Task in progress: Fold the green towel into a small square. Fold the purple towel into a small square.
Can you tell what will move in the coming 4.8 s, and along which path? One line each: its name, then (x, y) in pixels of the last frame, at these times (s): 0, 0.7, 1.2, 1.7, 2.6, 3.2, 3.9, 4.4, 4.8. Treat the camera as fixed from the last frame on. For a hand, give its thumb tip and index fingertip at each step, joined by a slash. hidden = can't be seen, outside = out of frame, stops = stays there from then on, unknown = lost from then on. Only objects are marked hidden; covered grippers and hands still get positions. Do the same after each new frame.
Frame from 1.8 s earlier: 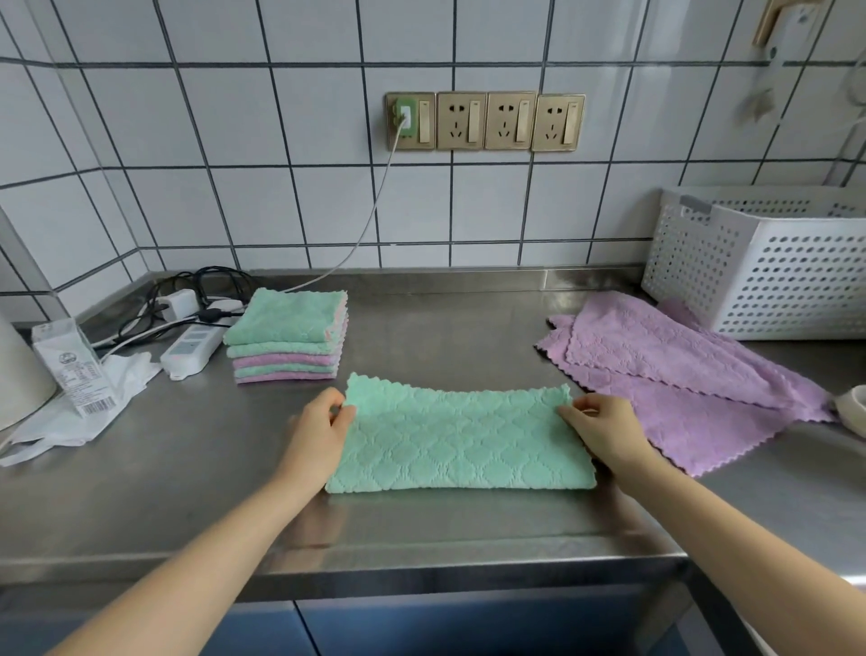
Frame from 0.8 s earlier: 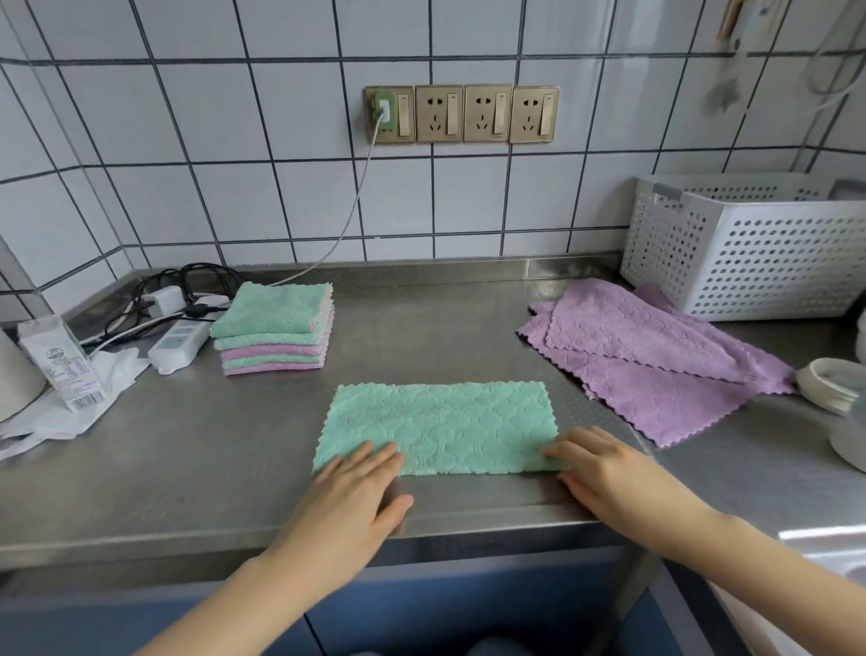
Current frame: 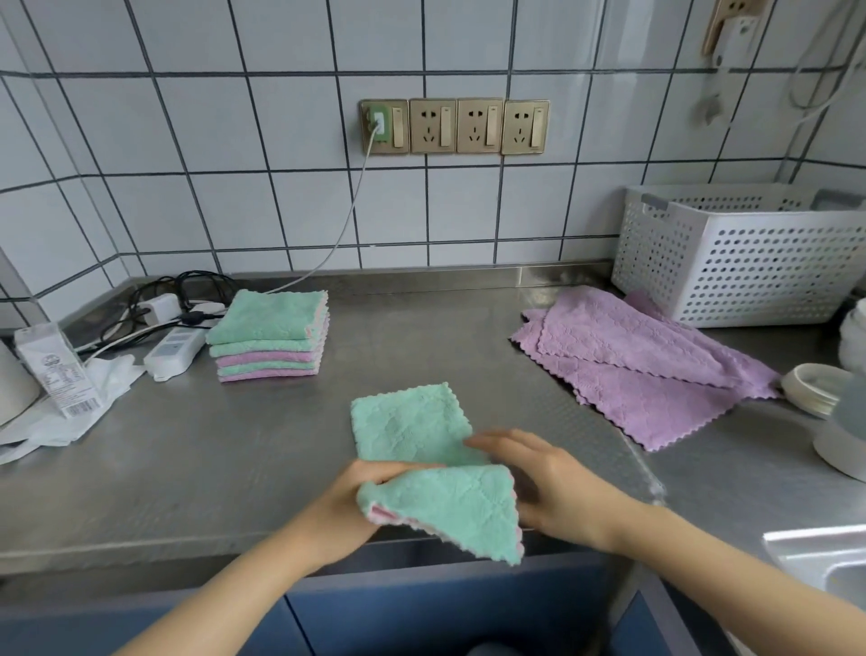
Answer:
green towel: (436, 467) (415, 440) (409, 439) (405, 439) (319, 325) (268, 308) stops
left hand: (409, 496)/(451, 483) (367, 433)/(353, 456) (356, 424)/(346, 442) (379, 449)/(369, 414) (277, 322)/(262, 282) (232, 310)/(226, 289) (220, 306)/(230, 300) (475, 363)/(488, 353) (579, 361)/(584, 353)
right hand: (494, 498)/(466, 445) (463, 408)/(476, 431) (459, 403)/(469, 417) (434, 425)/(433, 391) (367, 344)/(357, 294) (319, 309)/(305, 280) (334, 323)/(337, 304) (583, 373)/(571, 365) (642, 365)/(643, 358)

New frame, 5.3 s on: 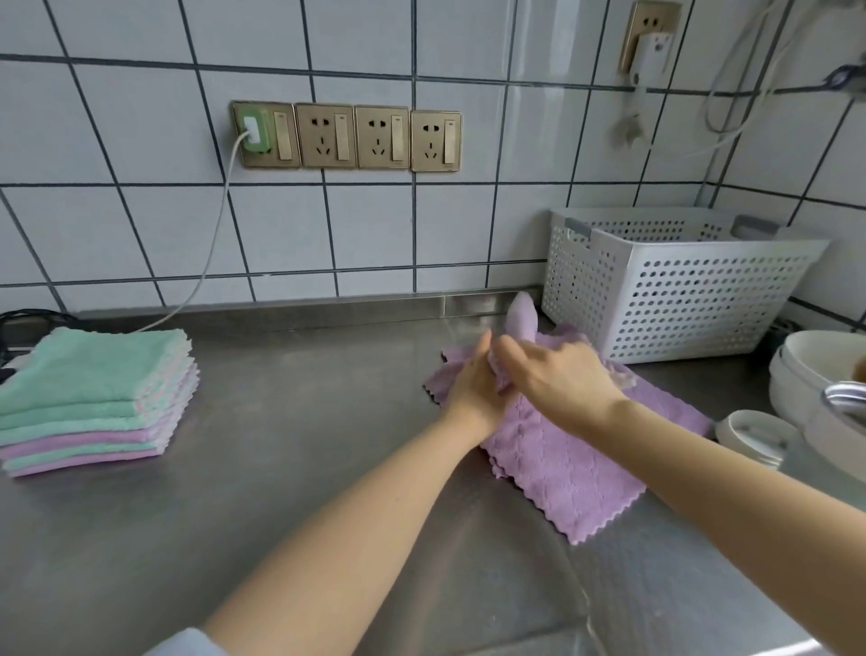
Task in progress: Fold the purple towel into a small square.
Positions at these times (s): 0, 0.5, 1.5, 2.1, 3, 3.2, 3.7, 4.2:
purple towel with gray back: (541, 349) (475, 320) (350, 448) (380, 447) (382, 424) (366, 438) (340, 482) (357, 487)
left hand: (513, 380)/(496, 338) (374, 299)/(398, 277) (128, 402)/(117, 427) (227, 407)/(224, 363) (204, 553)/(223, 546) (149, 574)/(180, 566) (109, 535)/(113, 538) (156, 497)/(113, 529)
right hand: (531, 362)/(515, 348) (583, 314)/(568, 296) (409, 376)/(422, 400) (424, 376)/(436, 359) (416, 571)/(399, 548) (429, 557)/(428, 548) (406, 489)/(418, 508) (428, 467)/(430, 480)

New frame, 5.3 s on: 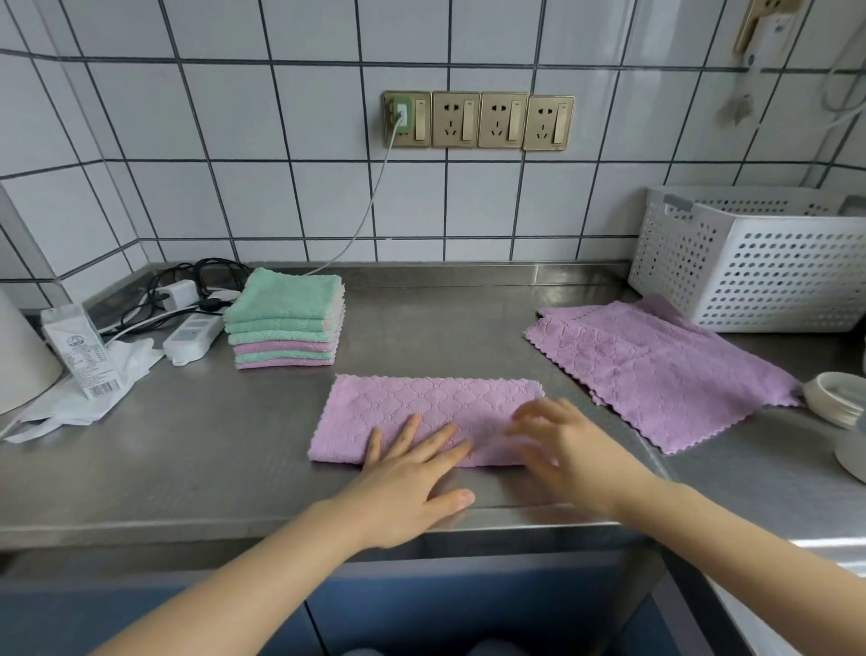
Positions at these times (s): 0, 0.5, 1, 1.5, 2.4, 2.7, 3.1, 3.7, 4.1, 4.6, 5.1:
purple towel with gray back: (430, 418) (437, 425) (447, 452) (442, 465) (428, 423) (424, 426) (423, 416) (289, 253) (279, 289) stops
left hand: (470, 495)/(471, 437) (413, 471)/(384, 411) (441, 499)/(457, 458) (368, 472)/(390, 472) (396, 436)/(413, 402) (383, 444)/(382, 406) (390, 413)/(364, 362) (253, 257)/(243, 230) (245, 288)/(240, 270) (251, 284)/(254, 301) (500, 366)/(509, 358)
right hand: (524, 446)/(504, 434) (544, 455)/(547, 463) (541, 446)/(524, 415) (495, 460)/(502, 481) (457, 400)/(462, 378) (462, 429)/(468, 401) (465, 416)/(476, 399) (323, 265)/(348, 231) (315, 292)/(316, 270) (333, 294)/(343, 276) (572, 391)/(561, 381)

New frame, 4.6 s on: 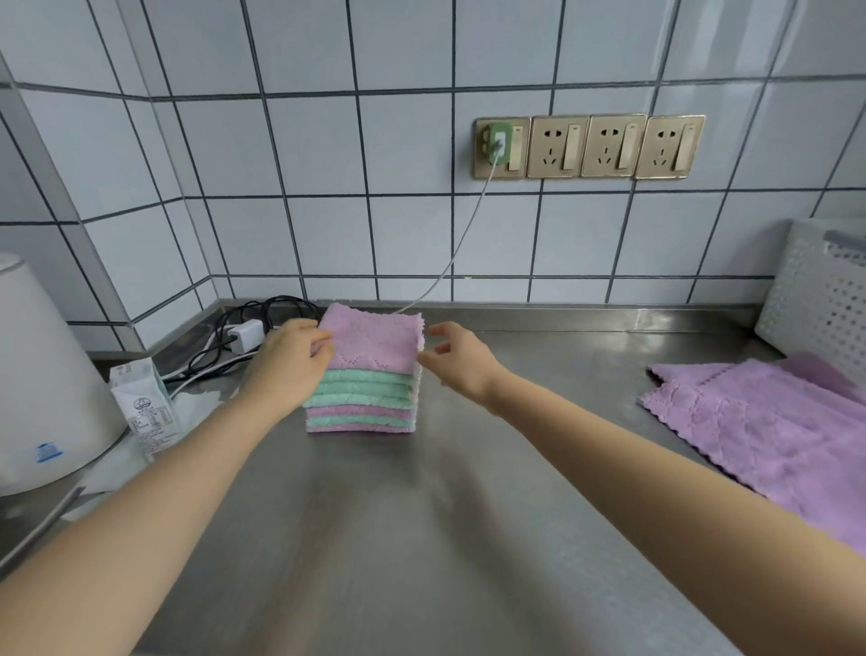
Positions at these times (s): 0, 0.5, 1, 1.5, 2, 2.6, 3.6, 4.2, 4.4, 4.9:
purple towel with gray back: (771, 433) (771, 433) (755, 438) (717, 392) (670, 393) (539, 487) (538, 508) (543, 507) (546, 509) (555, 522)
left hand: (330, 340)/(331, 357) (639, 461)/(648, 448) (832, 560)/(837, 549) (772, 426)/(763, 444) (660, 296)/(712, 289) (472, 331)/(481, 341) (549, 603)/(542, 512) outside/(582, 641) (559, 651)/(561, 636) (432, 631)/(459, 623)
right hand: (421, 353)/(430, 329) (749, 506)/(726, 487) outside outside outside (796, 352)/(814, 382) (649, 580)/(607, 512) outside/(608, 623) outside/(622, 639) outside/(770, 645)

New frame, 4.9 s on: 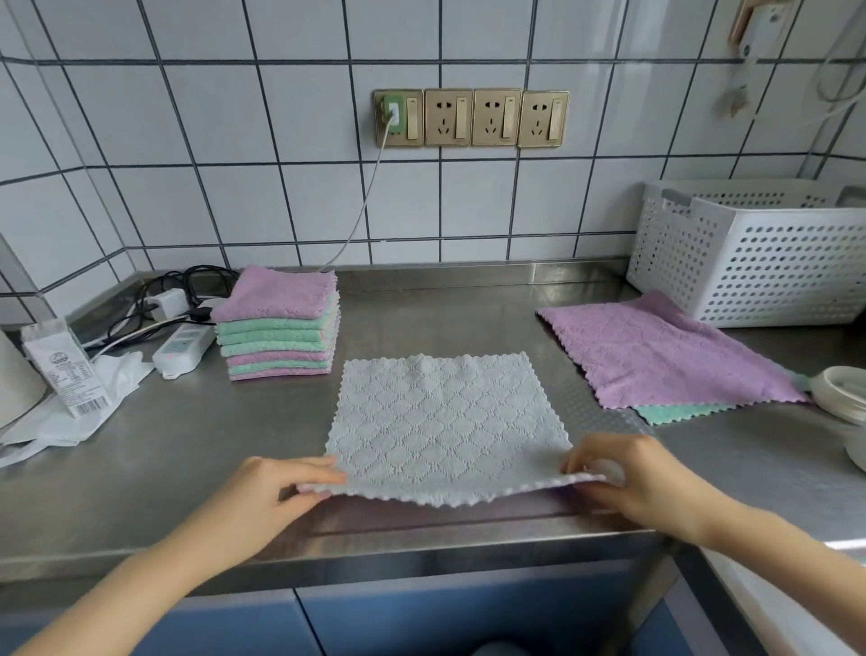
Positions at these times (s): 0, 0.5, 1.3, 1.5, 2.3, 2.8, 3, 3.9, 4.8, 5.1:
purple towel with gray back: (447, 430) (446, 402) (445, 401) (462, 396) (435, 407) (445, 449) (439, 474) (424, 432) stops
left hand: (330, 501)/(350, 491) (344, 384)/(332, 400) (342, 382)/(333, 384) (393, 393)/(384, 368) (477, 476)/(454, 412) (444, 469)/(463, 480) (414, 507)/(453, 484) (376, 426)/(361, 444) (385, 452)/(377, 411) (384, 427)/(338, 375)
right hand: (586, 490)/(568, 474) (534, 369)/(555, 377) (537, 368)/(542, 383) (530, 367)/(531, 355) (550, 435)/(552, 442) (539, 468)/(516, 426) (493, 492)/(468, 470) (463, 394)/(477, 420) (463, 434)/(457, 399) (471, 435)/(464, 398)

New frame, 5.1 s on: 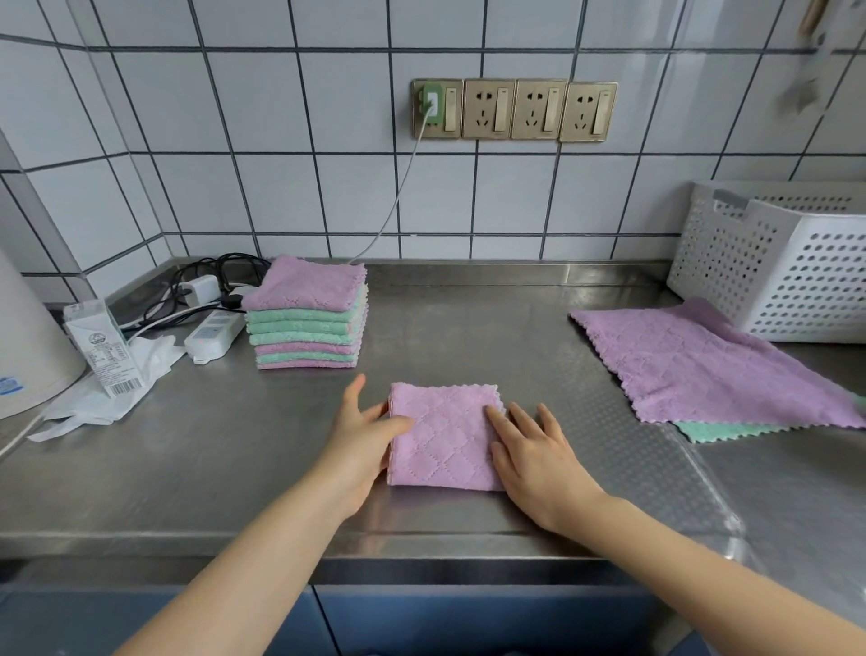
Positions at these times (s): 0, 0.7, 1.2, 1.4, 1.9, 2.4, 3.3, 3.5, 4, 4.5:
purple towel with gray back: (445, 436) (313, 229) (299, 277) (297, 279) (306, 278) (306, 278) (306, 278) (306, 278) (306, 278) hidden
purple towel with gray back: (704, 368) (704, 368) (704, 368) (704, 368) (704, 368) (704, 368) (684, 380) (689, 373) (622, 306) (473, 373)
left hand: (410, 427)/(364, 370) (275, 224)/(273, 202) (263, 275)/(264, 264) (259, 275)/(259, 266) (259, 274)/(270, 266) (532, 365)/(544, 359) (643, 390)/(647, 395) (645, 381)/(659, 389) (612, 277)/(624, 291) (449, 209)/(433, 225)
right hand: (500, 441)/(492, 401) (347, 259)/(352, 225) (333, 279)/(339, 267) (328, 282)/(333, 268) (361, 292)/(365, 278) (630, 391)/(626, 386) (644, 403)/(655, 403) (672, 354)/(678, 363) (803, 182)/(794, 181) (792, 157)/(791, 181)

